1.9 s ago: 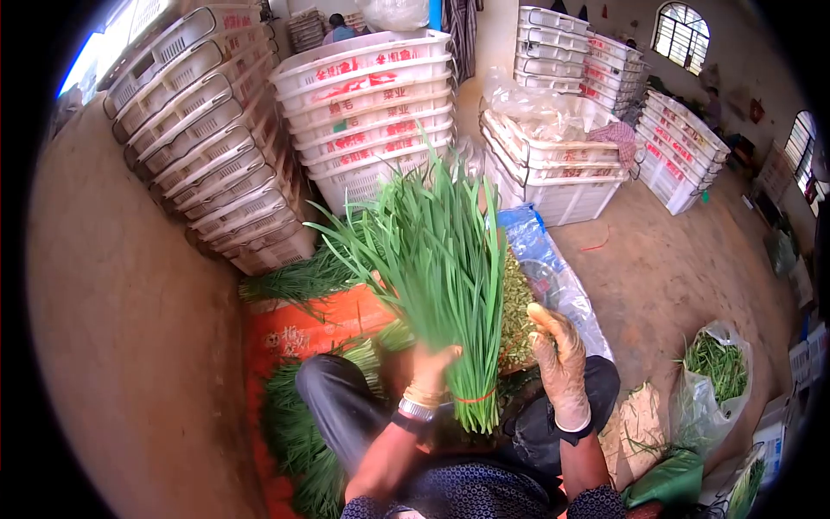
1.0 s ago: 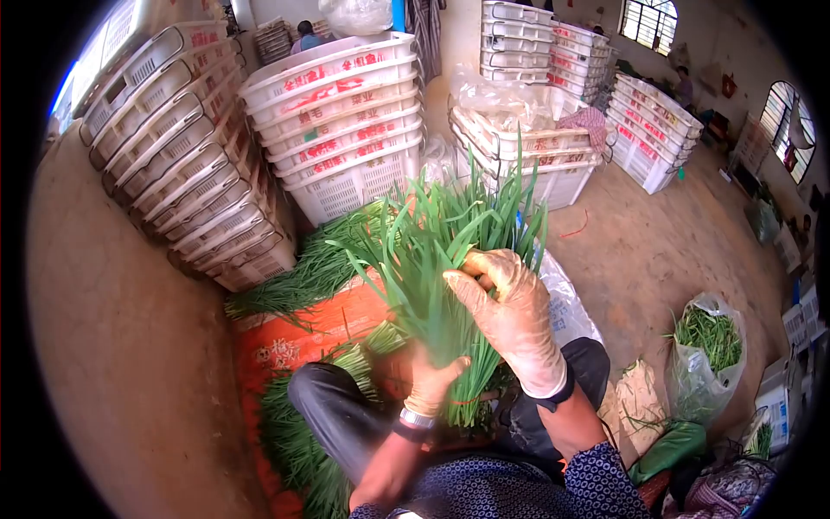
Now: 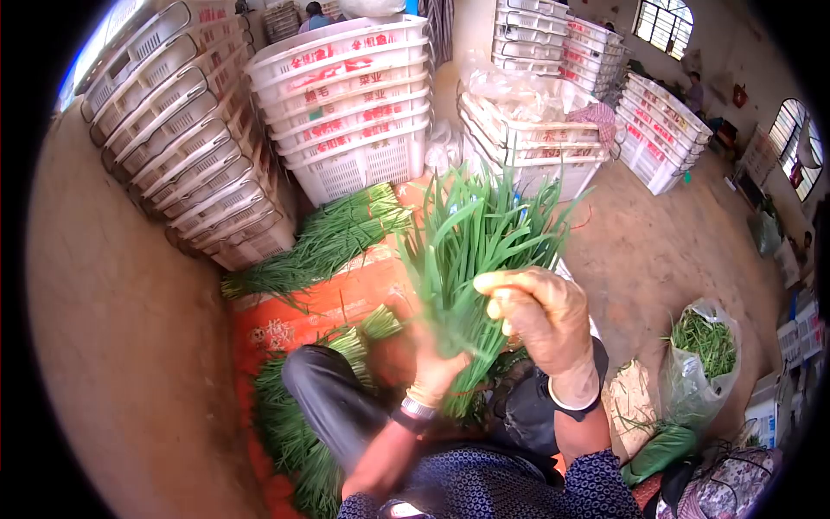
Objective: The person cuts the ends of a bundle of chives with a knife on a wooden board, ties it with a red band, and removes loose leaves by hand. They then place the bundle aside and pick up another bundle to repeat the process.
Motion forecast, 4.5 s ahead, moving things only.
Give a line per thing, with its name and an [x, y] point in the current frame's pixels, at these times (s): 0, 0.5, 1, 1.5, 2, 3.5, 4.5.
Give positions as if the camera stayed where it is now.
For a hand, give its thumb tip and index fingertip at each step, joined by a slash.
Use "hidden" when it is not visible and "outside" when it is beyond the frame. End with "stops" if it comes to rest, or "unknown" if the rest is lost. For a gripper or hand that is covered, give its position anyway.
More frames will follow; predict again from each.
chive bundle tied with red band: [477, 285] [488, 296] [503, 290] [499, 300] [535, 314] [545, 342] [534, 351]
left hand: [470, 350]/[449, 319] [477, 356]/[450, 317] [485, 361]/[467, 325] [481, 366]/[467, 340] [490, 383]/[481, 356] [492, 389]/[492, 352] [491, 388]/[487, 351]
right hand: [495, 295]/[488, 282] [452, 283]/[467, 263] [454, 288]/[451, 275] [558, 292]/[560, 258] [596, 238]/[595, 195] [632, 269]/[616, 249] [599, 342]/[608, 326]

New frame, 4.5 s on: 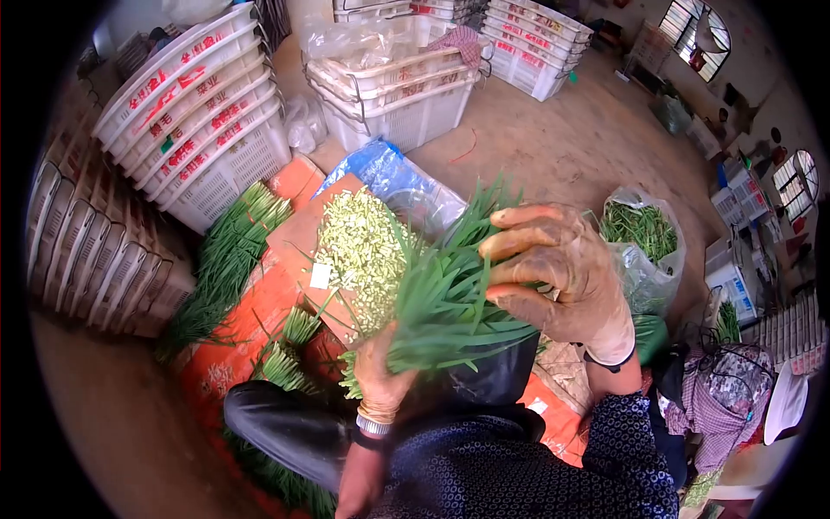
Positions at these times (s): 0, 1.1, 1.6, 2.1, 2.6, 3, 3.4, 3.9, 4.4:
chive bundle tied with red band: [444, 309] [448, 312] [442, 320] [416, 328] [402, 329] [400, 326] [400, 325] [405, 325] [415, 316]
left hand: [416, 362]/[391, 328] [421, 363]/[398, 326] [417, 358]/[397, 342] [403, 362]/[373, 327] [385, 364]/[358, 330] [383, 362]/[359, 330] [388, 363]/[366, 328] [360, 350]/[368, 333] [386, 358]/[372, 339]
right hand: [494, 300]/[499, 276] [468, 285]/[469, 267] [461, 303]/[433, 271] [413, 319]/[405, 286] [393, 321]/[384, 275] [398, 322]/[393, 280] [397, 309]/[402, 285] [408, 311]/[399, 281] [437, 270]/[428, 248]

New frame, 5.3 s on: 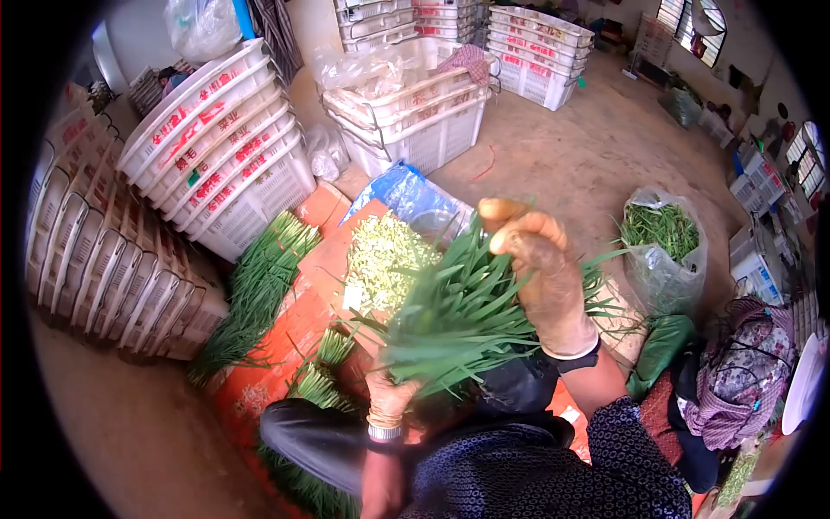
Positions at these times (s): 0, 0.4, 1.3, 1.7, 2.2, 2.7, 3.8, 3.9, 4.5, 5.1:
chive bundle tied with red band: [454, 315] [393, 296] [391, 308] [389, 310] [402, 306] [410, 302] [414, 311] [409, 315] [411, 318] [408, 326]
left hand: [424, 377]/[412, 354] [388, 353]/[376, 334] [396, 363]/[381, 339] [402, 365]/[385, 340] [405, 365]/[393, 345] [399, 364]/[385, 339] [405, 373]/[392, 350] [406, 372]/[393, 350] [407, 375]/[397, 357] [403, 380]/[391, 356]
right hand: [518, 240]/[500, 245] [477, 301]/[471, 274] [392, 294]/[393, 245] [391, 291]/[396, 256] [416, 284]/[431, 276] [475, 218]/[479, 205] [475, 201]/[474, 205] [453, 278]/[474, 252] [504, 247]/[478, 266] [423, 293]/[419, 275]

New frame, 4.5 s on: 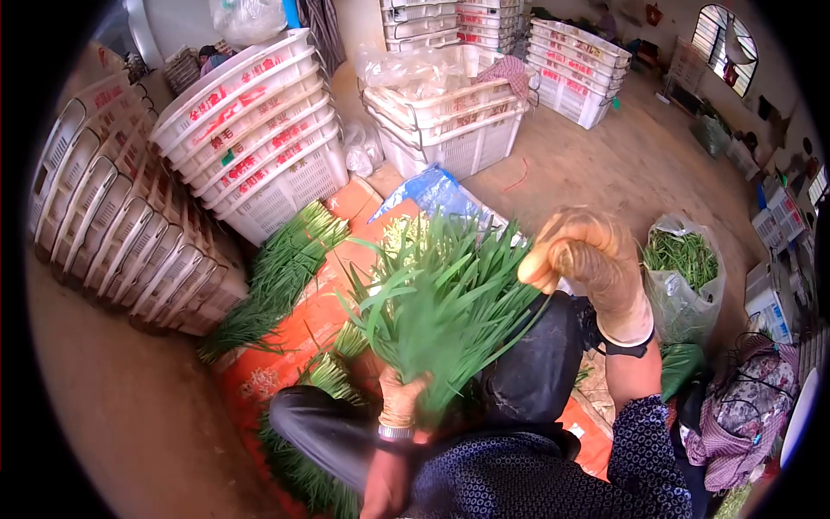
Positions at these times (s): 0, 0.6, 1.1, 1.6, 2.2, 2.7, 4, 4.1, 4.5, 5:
chive bundle tied with red band: [438, 318] [435, 326] [441, 320] [450, 334] [420, 306] [368, 292] [399, 303] [400, 302] [396, 301] [386, 291]
left hand: [428, 374]/[420, 355] [424, 377]/[414, 353] [419, 381]/[405, 355] [425, 386]/[419, 370] [411, 365]/[389, 340] [383, 344]/[383, 317] [418, 354]/[403, 329] [419, 354]/[404, 329] [410, 351]/[397, 329] [406, 315]/[384, 296]
right hand: [558, 253]/[529, 269] [463, 293]/[461, 274] [569, 200]/[552, 212] [506, 270]/[509, 257] [562, 189]/[548, 190] [440, 366]/[446, 319] [416, 273]/[409, 253] [420, 271]/[419, 256] [449, 287]/[444, 281] [428, 371]/[433, 323]

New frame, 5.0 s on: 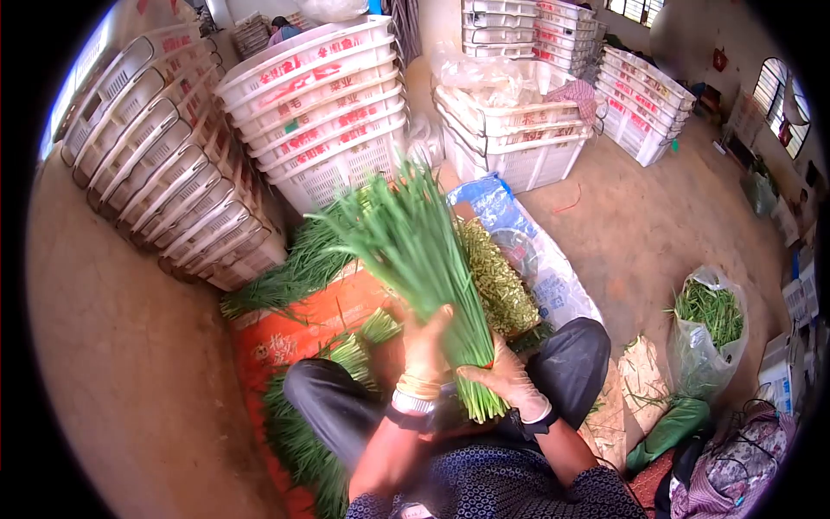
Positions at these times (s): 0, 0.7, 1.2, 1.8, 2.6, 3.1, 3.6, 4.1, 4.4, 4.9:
chive bundle tied with red band: [434, 285] [463, 297] [444, 283] [444, 282] [473, 297] [482, 316] [485, 321] [488, 317] [490, 313] [491, 320]
left hand: [450, 311]/[431, 290] [436, 336]/[450, 319] [450, 317]/[434, 294] [447, 331]/[431, 309] [472, 354]/[455, 327] [477, 361]/[463, 335] [480, 363]/[466, 335] [479, 363]/[466, 336] stops
right hand: [457, 370]/[471, 325] [506, 363]/[474, 343] [469, 343]/[472, 308] [509, 322]/[519, 280] [503, 307]/[506, 289] [470, 303]/[472, 245] [480, 316]/[474, 281] [480, 313]/[482, 298] [506, 292]/[503, 289] [492, 292]/[487, 263]

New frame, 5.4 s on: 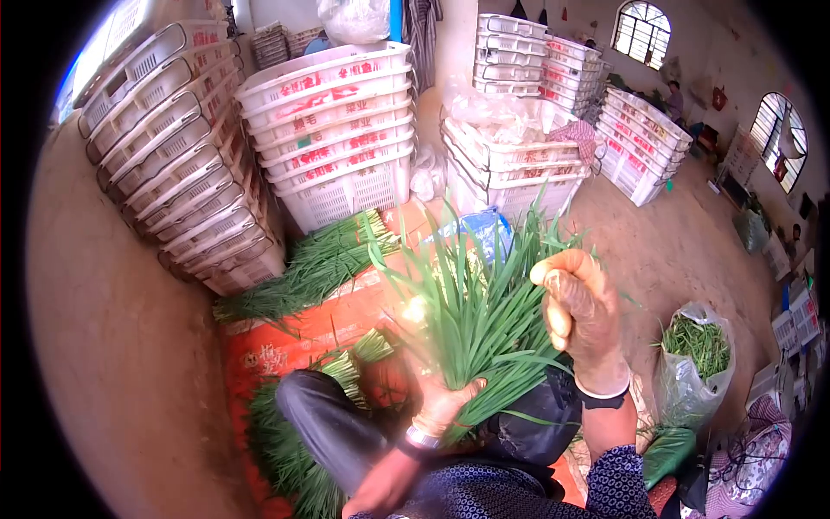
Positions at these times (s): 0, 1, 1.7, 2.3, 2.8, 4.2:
chive bundle tied with red band: [482, 335] [492, 343] [498, 351] [498, 357] [480, 317] [475, 348]
left hand: [485, 384]/[463, 349] [482, 390]/[480, 371] [481, 394]/[477, 379] [485, 398]/[481, 380] [460, 386]/[454, 366] [465, 392]/[460, 373]
right hand: [553, 275]/[533, 280] [474, 283]/[472, 288] [449, 296]/[461, 255] [456, 290]/[453, 283] [439, 419]/[426, 381] [487, 236]/[478, 235]

